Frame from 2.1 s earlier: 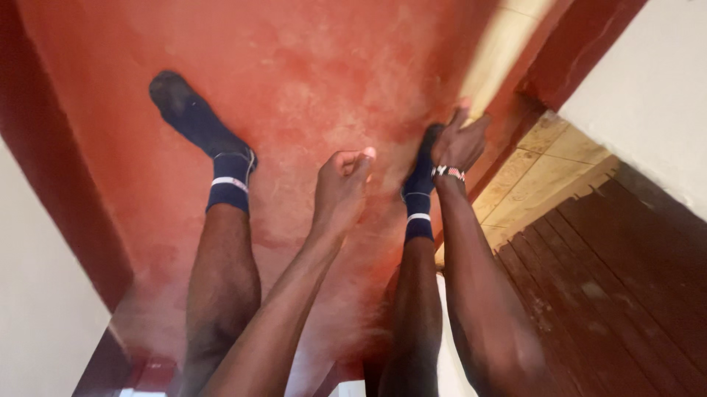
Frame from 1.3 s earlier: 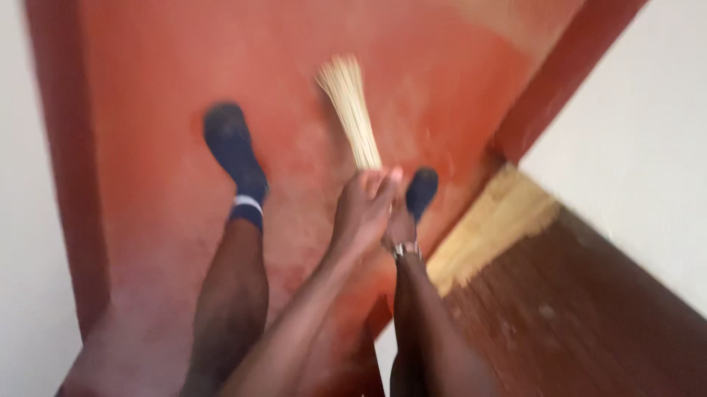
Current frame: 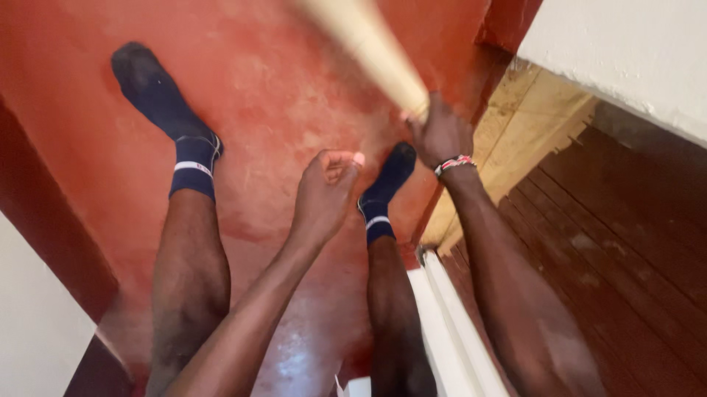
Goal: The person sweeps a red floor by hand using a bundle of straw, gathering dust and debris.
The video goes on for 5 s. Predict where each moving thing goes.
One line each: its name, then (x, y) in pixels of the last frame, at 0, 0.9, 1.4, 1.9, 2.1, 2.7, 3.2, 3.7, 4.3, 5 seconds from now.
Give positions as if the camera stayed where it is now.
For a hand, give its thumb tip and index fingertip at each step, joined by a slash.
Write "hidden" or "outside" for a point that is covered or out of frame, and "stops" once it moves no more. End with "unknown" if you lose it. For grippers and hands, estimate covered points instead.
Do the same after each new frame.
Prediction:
straw hand broom: (373, 46) (479, 50) (450, 54) (431, 56) (404, 49) (371, 35) (370, 22) (394, 33) (330, 23) (444, 22)
left hand: (359, 159)/(353, 162) (351, 154)/(344, 158) (343, 146)/(309, 134) (347, 147)/(318, 136) (351, 144)/(313, 131) (357, 135)/(318, 120) (358, 133)/(319, 119) (354, 133)/(307, 117) stops
right hand: (406, 115)/(431, 103) (454, 85)/(470, 108) (424, 78)/(448, 102) (411, 85)/(431, 107) (396, 102)/(422, 115) (392, 101)/(422, 103) (376, 78)/(408, 76) (399, 96)/(423, 107) (351, 82)/(381, 81) (421, 50)/(432, 74)

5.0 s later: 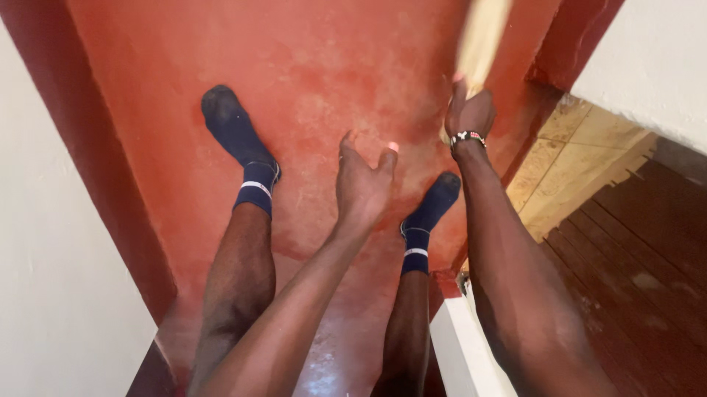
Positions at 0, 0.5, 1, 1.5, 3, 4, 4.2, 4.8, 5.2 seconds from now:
straw hand broom: (481, 44) (480, 52) (446, 38) (398, 38) (357, 28) (425, 53) (453, 54) (475, 45) (438, 38)
left hand: (393, 147)/(348, 131) (398, 147)/(334, 120) (399, 141)/(342, 121) (398, 142)/(346, 123) (384, 145)/(341, 126) (387, 157)/(348, 137) stops
right hand: (458, 71)/(468, 93) (459, 87)/(473, 109) (439, 81)/(466, 91) (417, 98)/(450, 97) (395, 88)/(428, 75) (420, 96)/(450, 93) (439, 77)/(466, 85) (456, 53)/(462, 78) (428, 63)/(451, 71)

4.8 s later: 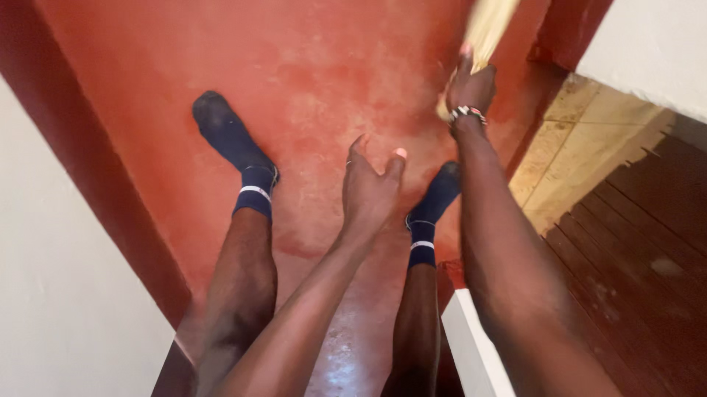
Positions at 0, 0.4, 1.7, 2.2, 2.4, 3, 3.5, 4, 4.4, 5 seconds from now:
straw hand broom: (486, 31) (446, 26) (356, 40) (340, 42) (334, 39) (324, 35) (415, 14) (447, 9) (380, 22) (425, 16)
left hand: (401, 154)/(361, 135) (399, 153)/(359, 133) (378, 154)/(346, 143) (393, 158)/(356, 146) (397, 159)/(361, 144) (377, 151)/(342, 141) (374, 155)/(343, 144) stops
right hand: (467, 41)/(473, 66) (437, 53)/(462, 59) (359, 76)/(379, 40) (352, 89)/(371, 54) (345, 85)/(367, 47) (350, 93)/(365, 53) (394, 21)/(428, 9) (417, 25)/(435, 28) (384, 63)/(404, 29) (404, 38)/(429, 13)

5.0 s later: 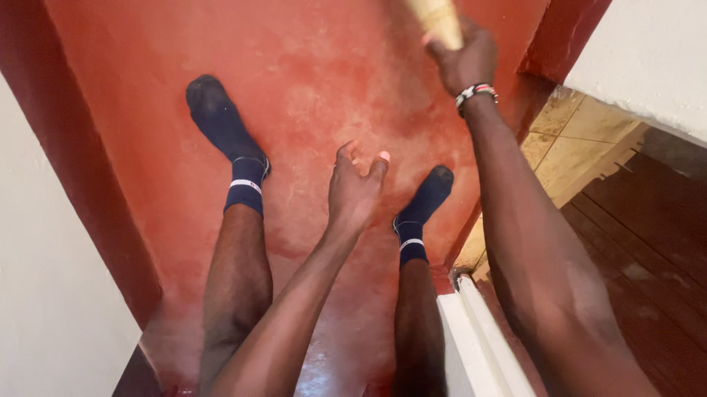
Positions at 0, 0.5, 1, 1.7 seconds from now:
straw hand broom: (437, 18) (455, 21) (508, 27) (546, 31)
left hand: (384, 158)/(350, 145) (381, 169)/(348, 154) (377, 183)/(349, 170) (380, 184)/(353, 171)
right hand: (415, 39)/(442, 15) (455, 63)/(486, 27) (501, 55)/(522, 33) (529, 47)/(528, 56)

